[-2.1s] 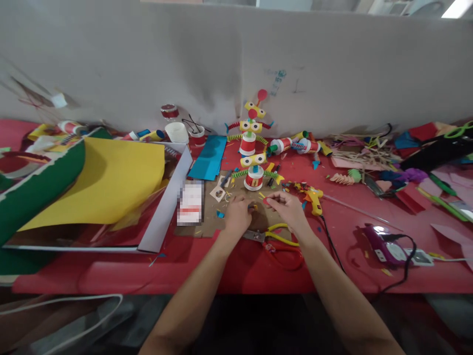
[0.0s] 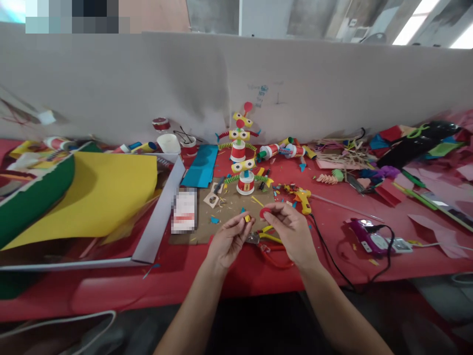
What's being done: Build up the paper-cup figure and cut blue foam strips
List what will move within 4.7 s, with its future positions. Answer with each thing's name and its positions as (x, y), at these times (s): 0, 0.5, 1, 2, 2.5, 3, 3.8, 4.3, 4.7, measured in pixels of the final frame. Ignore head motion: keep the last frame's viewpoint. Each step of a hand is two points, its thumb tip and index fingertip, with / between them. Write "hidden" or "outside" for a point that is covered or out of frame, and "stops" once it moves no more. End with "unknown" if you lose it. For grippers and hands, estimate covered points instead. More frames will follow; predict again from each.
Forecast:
small red foam disc: (264, 213) (255, 216) stops
small yellow foam piece: (248, 219) (249, 217) (248, 220) (250, 220) (248, 220) (249, 221) (238, 213) (245, 218) (245, 218)
left hand: (245, 222)/(246, 214) (246, 223)/(244, 215) (247, 224)/(245, 214) (251, 227)/(247, 216) (250, 228)/(246, 218) (250, 226)/(246, 217) (240, 215)/(238, 209) (236, 186)/(226, 177) (250, 177)/(242, 174)
right hand: (265, 214)/(265, 209) (257, 217)/(257, 212) (256, 218)/(256, 213) (255, 218)/(255, 212) (253, 219)/(253, 213) (254, 219)/(251, 212) (256, 213)/(250, 209) (249, 164)/(241, 157) (247, 165)/(242, 160)

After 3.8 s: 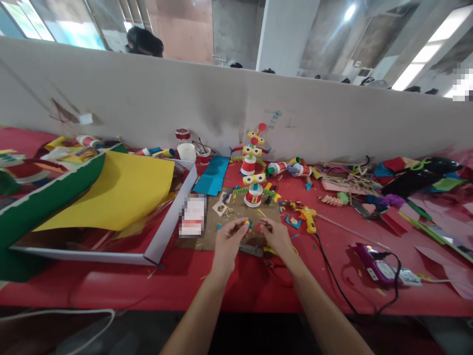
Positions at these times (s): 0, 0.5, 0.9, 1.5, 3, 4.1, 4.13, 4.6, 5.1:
left hand: (250, 224)/(248, 218) (247, 197)/(238, 186) (260, 190)/(252, 186) (255, 186)/(253, 184) (255, 187)/(254, 188) (237, 190)/(240, 190) (235, 189)/(239, 189) (229, 185)/(233, 177) (250, 195)/(249, 188)
right hand: (262, 225)/(257, 220) (261, 177)/(255, 170) (259, 178)/(254, 173) (266, 187)/(266, 181) (261, 187)/(258, 189) (260, 187)/(260, 189) (260, 187)/(260, 189) (267, 186)/(265, 181) (259, 184)/(261, 182)

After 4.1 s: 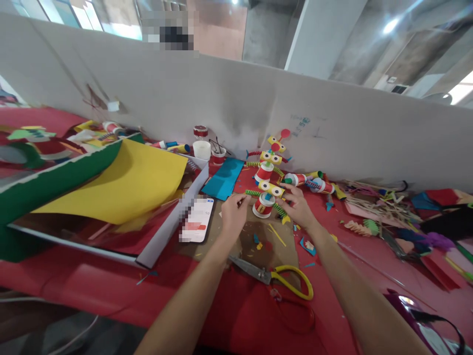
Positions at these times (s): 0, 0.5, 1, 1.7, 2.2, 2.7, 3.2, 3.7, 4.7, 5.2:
left hand: (248, 198)/(251, 197) (241, 191)/(247, 183) (263, 206)/(263, 198) (270, 198)/(267, 195) (270, 198)/(268, 196) (269, 198)/(267, 195) (269, 198)/(268, 198) (252, 197)/(252, 182) unknown
right hand: (276, 199)/(275, 201) (284, 199)/(282, 193) (275, 196)/(277, 193) (275, 195)/(273, 193) (276, 197)/(273, 197) (276, 197)/(272, 195) (276, 197)/(273, 195) (277, 196)/(275, 197) (284, 203)/(293, 189) (281, 192)/(279, 196)

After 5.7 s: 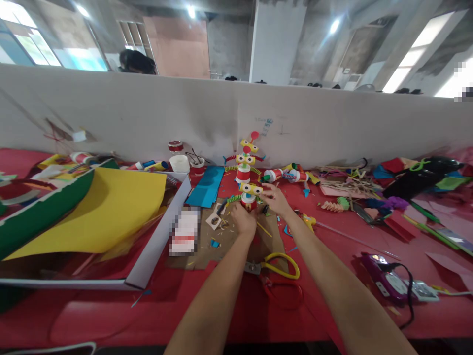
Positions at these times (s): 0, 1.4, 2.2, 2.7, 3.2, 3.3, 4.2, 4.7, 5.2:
small yellow foam piece: (247, 243) (247, 243) (247, 242) (247, 242) (247, 235) (245, 231) (243, 226) stops
left hand: (253, 209)/(243, 203) (227, 227)/(226, 224) (215, 259)/(215, 242) (242, 250)/(242, 237) (246, 238)/(243, 234) (243, 234)/(242, 228) (244, 226)/(245, 222) stops
right hand: (259, 194)/(256, 194) (278, 230)/(273, 227) (251, 246)/(249, 243) (251, 245)/(249, 242) (249, 241)/(246, 233) (246, 237)/(244, 231) (246, 228)/(244, 225) (249, 229)/(245, 228) (251, 228)/(248, 227)

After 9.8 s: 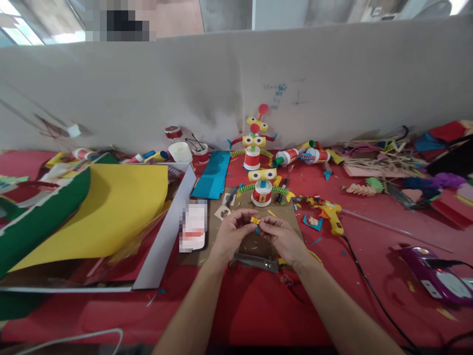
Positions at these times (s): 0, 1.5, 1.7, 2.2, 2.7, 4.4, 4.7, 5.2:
small yellow foam piece: (255, 221) (250, 215) (250, 215) (252, 215) (251, 216) (250, 216) (249, 213) (248, 210)
yellow hot glue gun: (332, 215) (343, 214) (332, 219) (308, 226) (304, 228) hidden (325, 209) (328, 217)
left hand: (257, 225)/(257, 213) (251, 219)/(248, 212) (252, 219)/(247, 210) (255, 221)/(247, 209) (254, 220)/(248, 209) (253, 220)/(246, 210) (251, 218)/(247, 212) (248, 215)/(244, 211)
right hand: (259, 223)/(258, 224) (325, 229)/(330, 216) (319, 238)/(320, 228) (306, 243)/(302, 235) (301, 244)/(296, 229) unknown

